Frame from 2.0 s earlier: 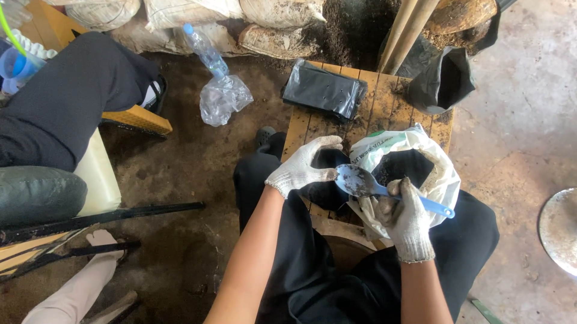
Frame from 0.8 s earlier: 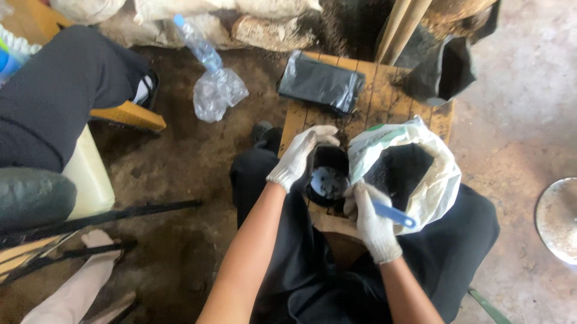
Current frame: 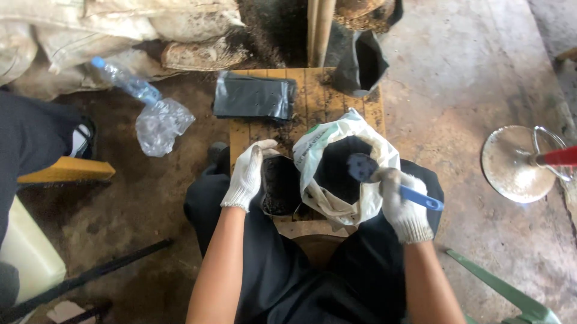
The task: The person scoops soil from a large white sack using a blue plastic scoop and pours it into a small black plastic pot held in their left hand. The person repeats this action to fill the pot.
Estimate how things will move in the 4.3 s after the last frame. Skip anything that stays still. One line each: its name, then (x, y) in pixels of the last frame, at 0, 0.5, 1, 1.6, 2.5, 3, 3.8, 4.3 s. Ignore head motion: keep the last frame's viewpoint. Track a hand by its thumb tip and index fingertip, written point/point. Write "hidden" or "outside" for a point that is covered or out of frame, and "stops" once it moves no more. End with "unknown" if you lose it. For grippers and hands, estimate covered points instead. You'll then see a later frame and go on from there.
blue plastic slotted scoop: (390, 184) (391, 168) (406, 164) (395, 179) (367, 164) (380, 162) (383, 194) (380, 188)
right hand: (393, 171)/(376, 179) (386, 155)/(389, 173) (406, 143)/(386, 166) (374, 165)/(360, 167) (359, 162)/(359, 154) (374, 160)/(373, 160) (377, 188)/(372, 193) (372, 183)/(366, 189)

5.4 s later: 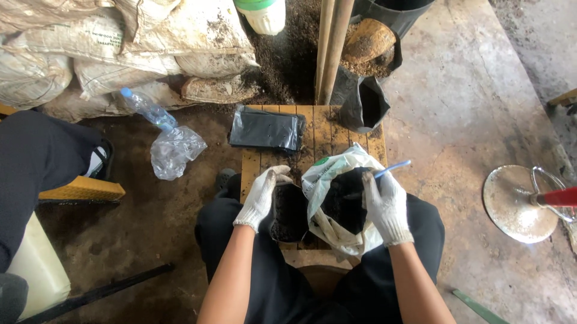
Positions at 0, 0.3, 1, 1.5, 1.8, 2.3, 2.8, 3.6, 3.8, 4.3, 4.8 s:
blue plastic slotted scoop: (375, 176) (394, 180) (404, 188) (375, 205) (393, 201) (380, 210) (375, 212) (384, 207) (377, 209) (381, 210) (383, 206)
right hand: (369, 173)/(369, 177) (389, 176)/(382, 182) (408, 181)/(394, 191) (371, 197)/(362, 205) (390, 189)/(375, 200) (376, 192)/(368, 214) (366, 206)/(355, 202) (387, 212)/(371, 188) (387, 215)/(357, 199) (382, 210)/(360, 202) (398, 200)/(360, 200)

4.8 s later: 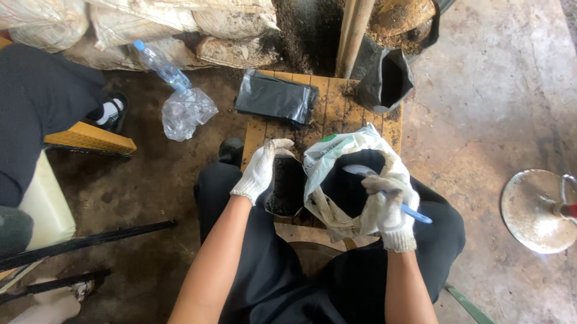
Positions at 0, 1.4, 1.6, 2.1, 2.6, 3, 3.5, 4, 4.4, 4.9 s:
blue plastic slotted scoop: (385, 191) (391, 214) (388, 220) (398, 207) (400, 211) (310, 214) (302, 213) (308, 229) (301, 234) (282, 263)
left hand: (273, 139)/(292, 142) (259, 142)/(266, 123) (251, 139)/(263, 127) (240, 146)/(265, 139) (196, 164)/(241, 144) (215, 149)/(255, 136) (225, 149)/(263, 141) (230, 142)/(259, 143) (239, 141)/(267, 140) (234, 146)/(270, 141)
right hand: (402, 186)/(362, 181) (404, 205)/(377, 207) (398, 205)/(373, 205) (431, 200)/(388, 199) (439, 211)/(395, 204) (293, 202)/(292, 212) (278, 197)/(294, 224) (309, 207)/(300, 228) (291, 246)/(290, 237) (278, 276)/(278, 255)

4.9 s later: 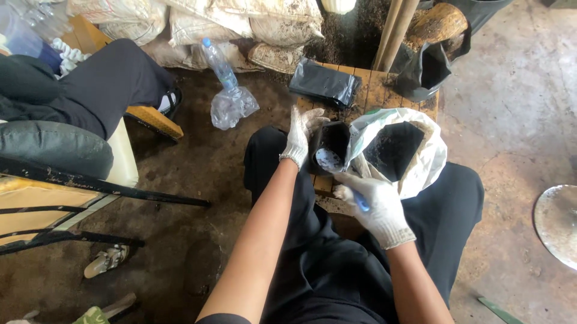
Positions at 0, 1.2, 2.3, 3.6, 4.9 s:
blue plastic slotted scoop: (343, 180) (330, 171) (337, 169) (345, 163) (431, 159)
left hand: (295, 105)/(323, 108) (298, 104)/(325, 106) (296, 108)/(324, 108) (313, 112)/(335, 113) (303, 122)/(311, 116)
right hand: (340, 188)/(339, 176) (314, 180)/(317, 179) (323, 180)/(320, 175) (336, 163)/(328, 163) (427, 159)/(424, 152)

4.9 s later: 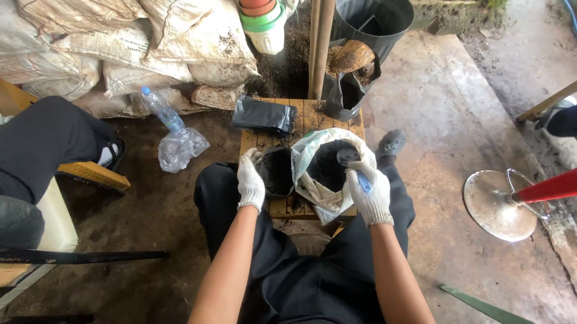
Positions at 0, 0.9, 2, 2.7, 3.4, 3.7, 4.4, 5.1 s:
blue plastic slotted scoop: (355, 169) (364, 173) (341, 189) (331, 172) (347, 184) (350, 188) (355, 192) (368, 180)
left hand: (244, 154)/(252, 147) (248, 153)/(253, 148) (250, 151)/(248, 147) (247, 149)/(249, 149) (244, 155)/(253, 151) (240, 152)/(245, 147) (237, 150)/(238, 150) (240, 154)/(243, 149)
right hand: (351, 170)/(348, 164) (363, 157)/(349, 160) (337, 195)/(329, 187) (325, 176)/(327, 184) (346, 188)/(340, 195) (349, 190)/(342, 195) (356, 186)/(344, 198) (374, 174)/(352, 182)

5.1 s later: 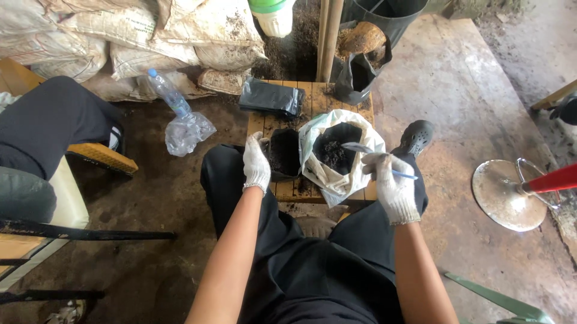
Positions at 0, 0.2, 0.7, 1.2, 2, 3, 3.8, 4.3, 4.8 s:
blue plastic slotted scoop: (379, 159) (358, 160) (345, 163) (373, 146) (382, 163) (356, 160) (368, 162) stops
left hand: (248, 135)/(251, 131) (251, 133)/(256, 127) (252, 133)/(257, 129) (255, 131)/(256, 127) (251, 135)/(256, 132) (255, 132)/(263, 129) (248, 153)/(263, 138) (244, 146)/(253, 137) (250, 129)/(263, 125)
right hand: (385, 152)/(362, 161) (360, 154)/(344, 166) (344, 159)/(339, 170) (377, 132)/(362, 147) (392, 153)/(372, 160) (364, 147)/(347, 155) (381, 149)/(360, 155) (375, 150)/(355, 158) (376, 152)/(358, 158)

